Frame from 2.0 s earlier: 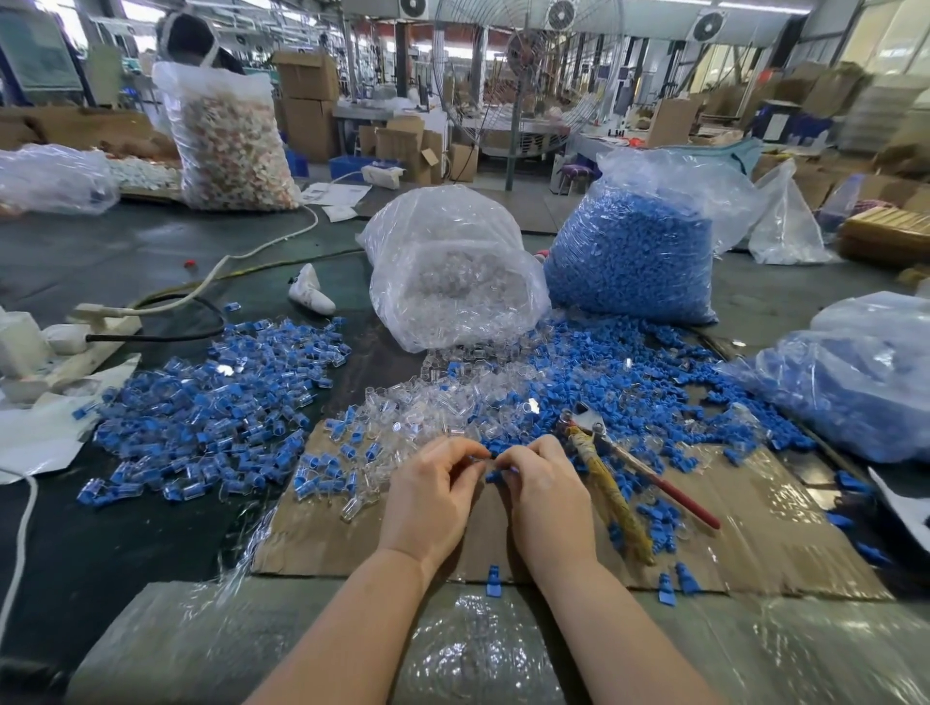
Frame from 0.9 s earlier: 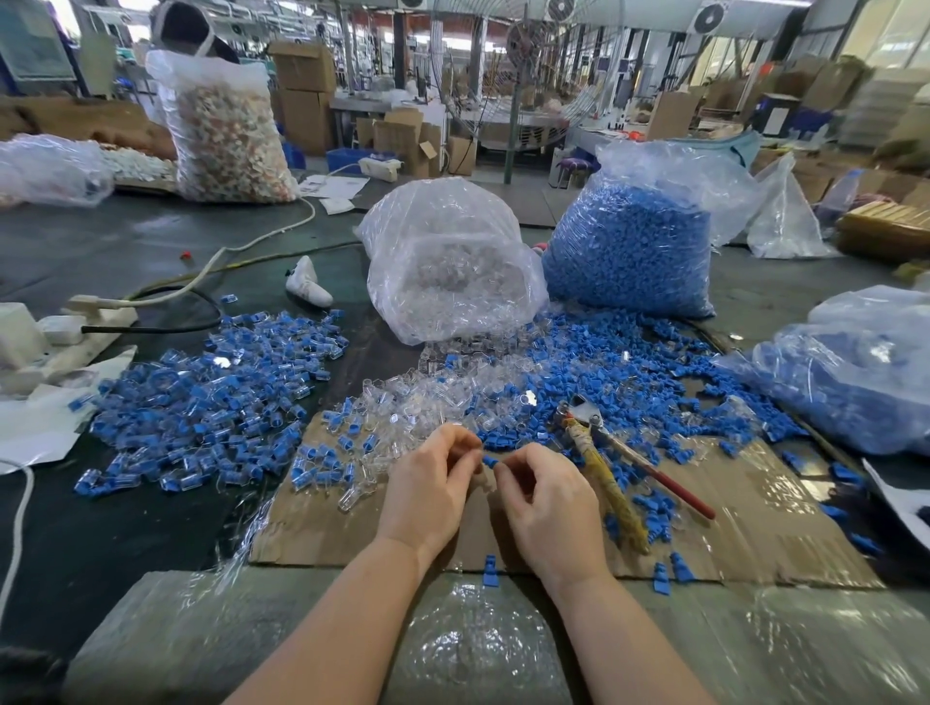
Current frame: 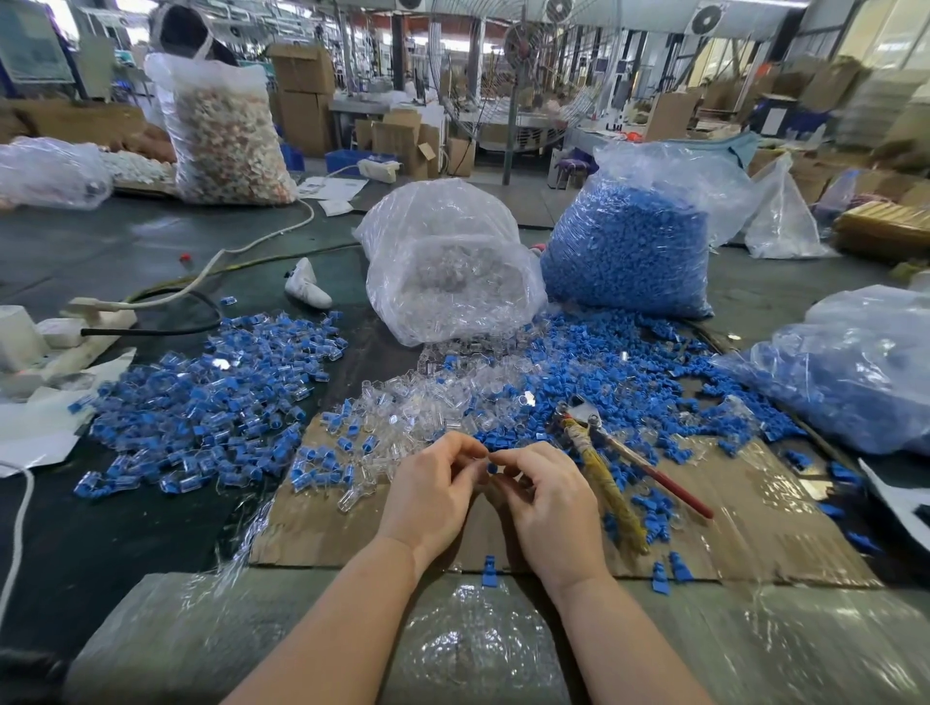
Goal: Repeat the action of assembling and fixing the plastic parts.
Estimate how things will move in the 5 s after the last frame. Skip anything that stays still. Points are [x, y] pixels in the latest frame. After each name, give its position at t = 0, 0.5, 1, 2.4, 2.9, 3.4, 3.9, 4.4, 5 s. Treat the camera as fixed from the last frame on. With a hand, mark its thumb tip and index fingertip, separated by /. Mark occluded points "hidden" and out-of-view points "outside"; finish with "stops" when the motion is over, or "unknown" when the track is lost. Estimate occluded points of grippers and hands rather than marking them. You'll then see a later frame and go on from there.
pliers with red and yellow handles: [610, 470] [610, 470] [596, 454] [511, 463] [514, 464] [525, 460] [593, 454] [597, 456] [614, 470]
blue and clear plastic parts: [490, 467] [490, 467] [489, 467] [460, 429] [461, 429] [444, 426] hidden hidden hidden
left hand: [482, 460]/[493, 451] [489, 462]/[494, 454] [489, 463]/[493, 457] [447, 422]/[451, 420] [449, 424]/[455, 420] [437, 415]/[441, 410] [337, 426]/[340, 410] [459, 445]/[462, 428] [474, 450]/[479, 420]
right hand: [491, 475]/[485, 456] [489, 479]/[487, 455] [584, 458]/[639, 423] [527, 512]/[520, 502] [531, 517]/[513, 510] [515, 513]/[502, 465] [574, 457]/[621, 415] [578, 460]/[624, 417] [523, 444]/[515, 438]

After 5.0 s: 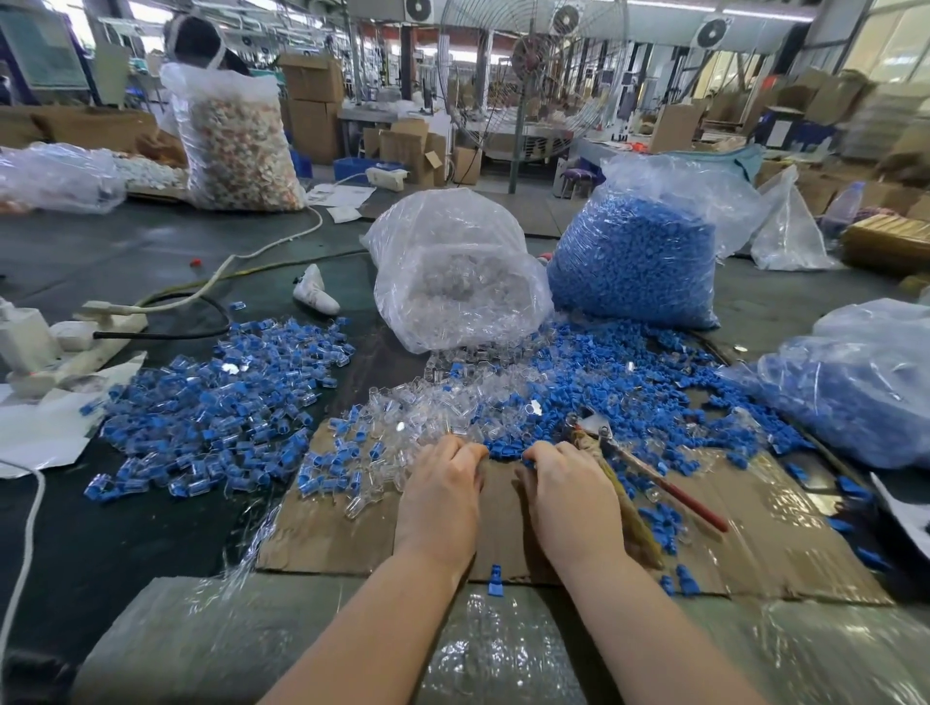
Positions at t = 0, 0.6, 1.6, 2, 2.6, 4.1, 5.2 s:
pliers with red and yellow handles: [622, 477] [622, 477] [622, 477] [622, 477] [622, 477] [602, 463] [530, 473]
blue and clear plastic parts: hidden hidden [498, 469] [500, 475] [497, 479] [498, 480] [473, 441]
left hand: [482, 458]/[487, 428] [498, 467]/[497, 453] [491, 469]/[503, 453] [493, 471]/[504, 464] [491, 471]/[503, 467] [495, 476]/[499, 473] [465, 435]/[473, 432]
right hand: [531, 453]/[523, 447] [523, 474]/[517, 458] [522, 471]/[525, 475] [510, 476]/[512, 481] [500, 483]/[506, 489] [592, 461]/[649, 430] [539, 516]/[538, 512]

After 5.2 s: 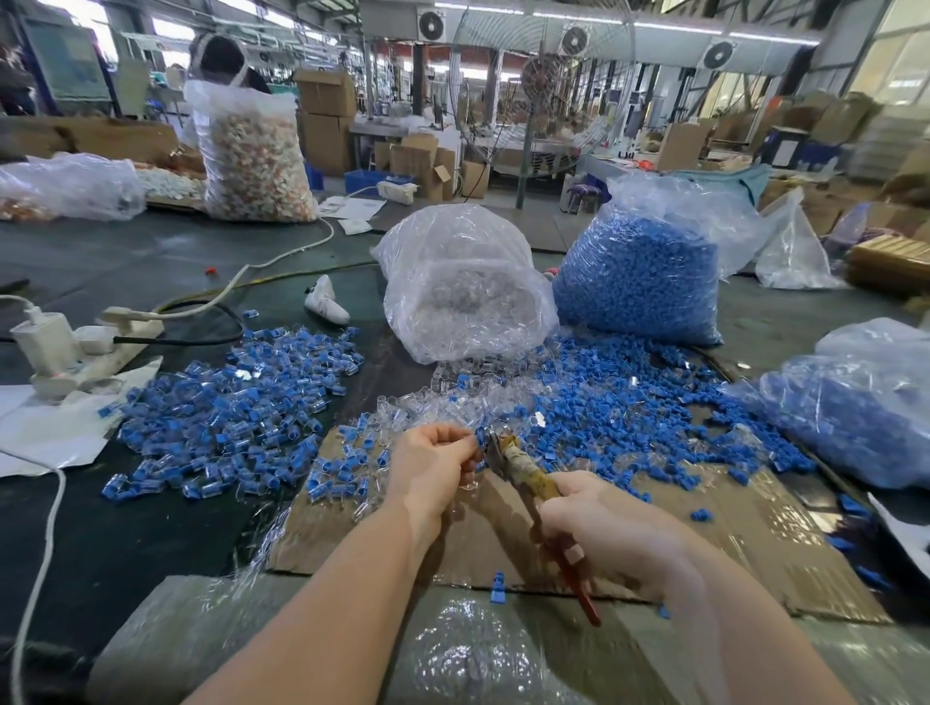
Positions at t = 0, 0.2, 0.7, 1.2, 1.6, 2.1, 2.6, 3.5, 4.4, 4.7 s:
pliers with red and yellow handles: [533, 483] [535, 483] [537, 483] [561, 471] [591, 479] [592, 481] [614, 486] stops
blue and clear plastic parts: [478, 451] [481, 441] [482, 442] [436, 433] hidden hidden hidden hidden hidden hidden
left hand: [471, 445]/[478, 442] [470, 440]/[476, 437] [475, 443]/[479, 439] [433, 422]/[435, 425] [362, 434]/[364, 426] [457, 453]/[458, 432] [478, 467]/[485, 426] [501, 486]/[503, 475] [497, 475]/[495, 462] [496, 480]/[504, 458]
right hand: [542, 525]/[541, 521] [543, 523]/[543, 517] [540, 511]/[537, 517] [550, 494]/[558, 466] [567, 482]/[615, 442] [571, 484]/[619, 437] [544, 486]/[530, 463] [526, 451]/[515, 454] [525, 496]/[524, 491] [524, 487]/[523, 492]

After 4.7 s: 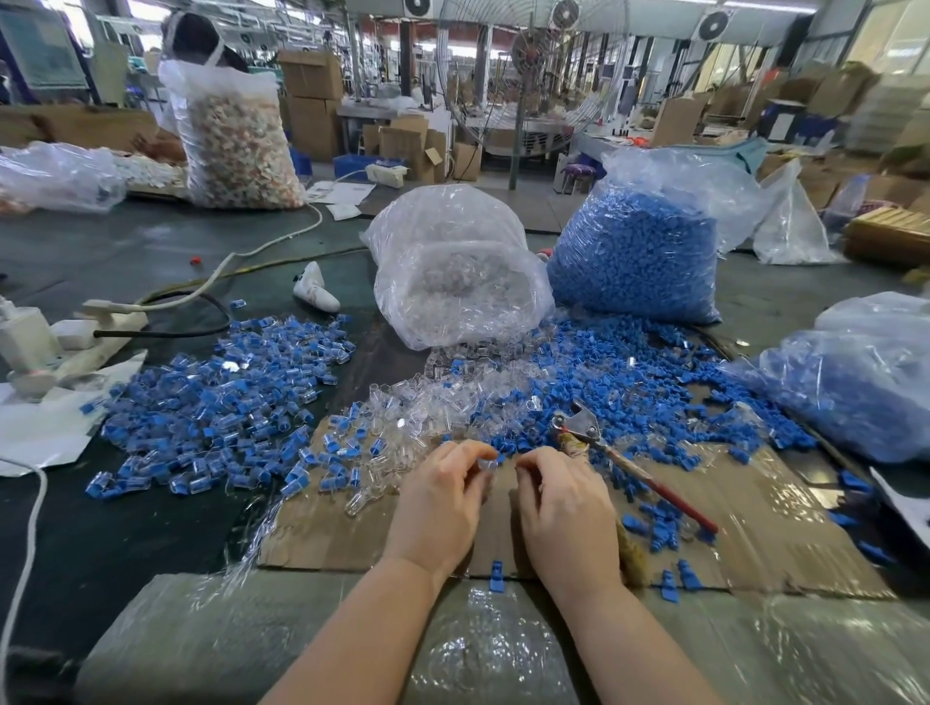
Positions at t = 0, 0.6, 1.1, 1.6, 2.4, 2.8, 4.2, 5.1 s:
blue and clear plastic parts: [484, 464] [501, 476] [506, 480] [503, 476] [506, 478] [503, 468] stops
left hand: [492, 466]/[500, 443] [498, 474]/[500, 456] [506, 483]/[507, 478] [502, 477]/[508, 454] [505, 476]/[508, 458] [494, 466]/[500, 464] stops
right hand: [521, 472]/[521, 478] [514, 470]/[511, 474] [512, 470]/[509, 473] [511, 471]/[508, 474] [511, 473]/[507, 476] [517, 469]/[513, 472] [495, 479]/[504, 493] [493, 482]/[500, 465]

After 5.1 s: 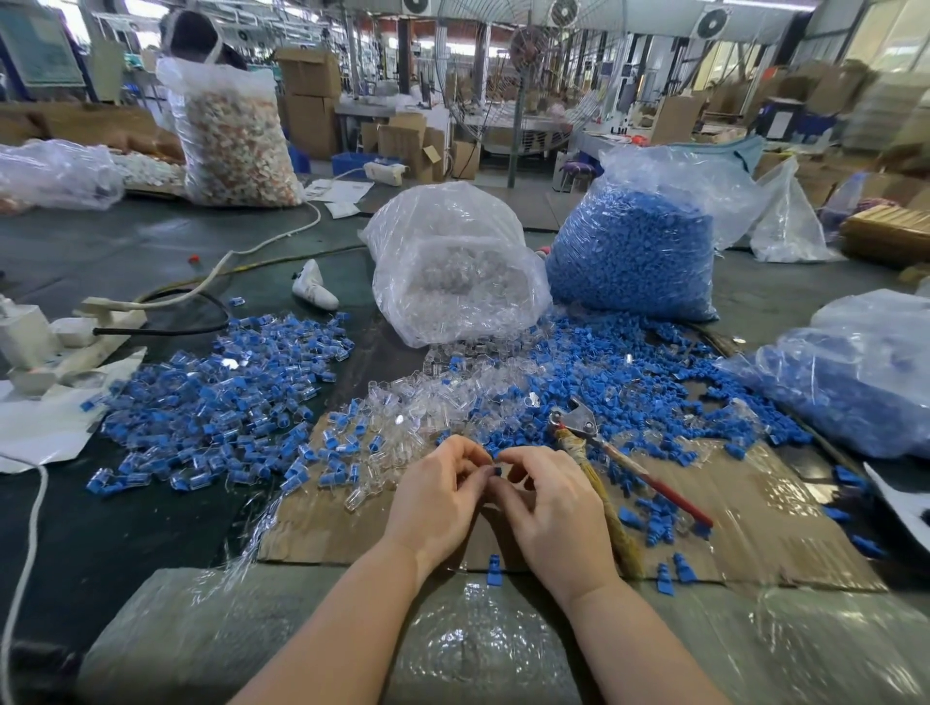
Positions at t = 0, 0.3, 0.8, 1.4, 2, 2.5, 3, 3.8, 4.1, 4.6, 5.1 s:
pliers with red and yellow handles: [607, 467] [582, 445] [593, 455] [536, 467] [529, 468] [534, 473] [542, 465] [596, 463] [599, 463] [620, 475] [620, 475]
blue and clear plastic parts: [497, 470] [495, 465] [487, 454] [476, 427] [474, 426] [478, 430] [460, 431] hidden hidden hidden hidden
left hand: [493, 464]/[498, 463] [487, 460]/[492, 459] [483, 440]/[487, 438] [463, 418]/[472, 422] [460, 418]/[468, 424] [470, 422]/[477, 427] [452, 418]/[457, 420] [388, 428]/[385, 403] [473, 448]/[477, 427] [494, 460]/[490, 445] [497, 461]/[500, 446]
right hand: [491, 478]/[497, 460] [570, 452]/[618, 425] [585, 461]/[628, 451] [547, 516]/[539, 508] [543, 517]/[532, 501] [544, 513]/[527, 511] [533, 516]/[519, 497] [574, 467]/[624, 420] [575, 465]/[634, 420] [506, 450]/[492, 440] [508, 440]/[506, 451]

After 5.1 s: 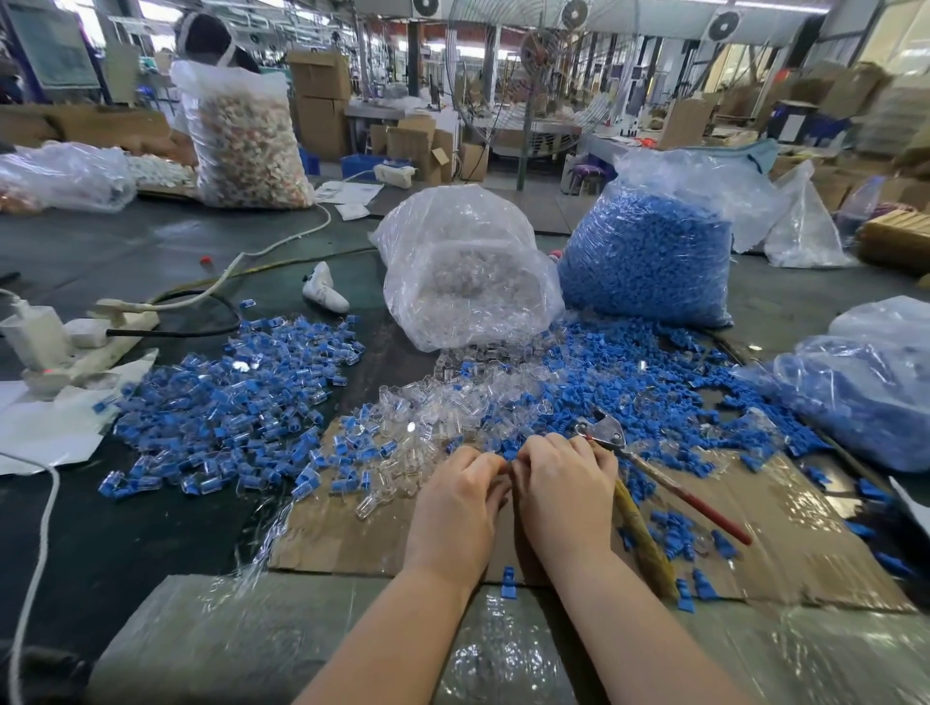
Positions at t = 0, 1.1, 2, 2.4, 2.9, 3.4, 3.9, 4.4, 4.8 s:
pliers with red and yellow handles: [634, 488] [634, 488] [634, 488] [634, 488] [634, 488] [620, 471] [556, 469] [555, 476] [546, 476]
blue and clear plastic parts: hidden [501, 471] [502, 477] [502, 479] [499, 475] [496, 461] [492, 431] stops
left hand: [511, 470]/[513, 455] [488, 468]/[499, 458] [493, 470]/[509, 465] [500, 475]/[508, 468] [497, 470]/[503, 464] [492, 459]/[494, 450] [484, 432]/[484, 428] [481, 430]/[480, 426] [476, 427]/[478, 421]
right hand: [522, 449]/[519, 460] [515, 479]/[512, 476] [503, 492]/[502, 474] [495, 488]/[503, 476] [537, 471]/[550, 438] [615, 481]/[647, 472] [544, 473]/[560, 503] [556, 510]/[556, 512] [547, 503]/[550, 509]

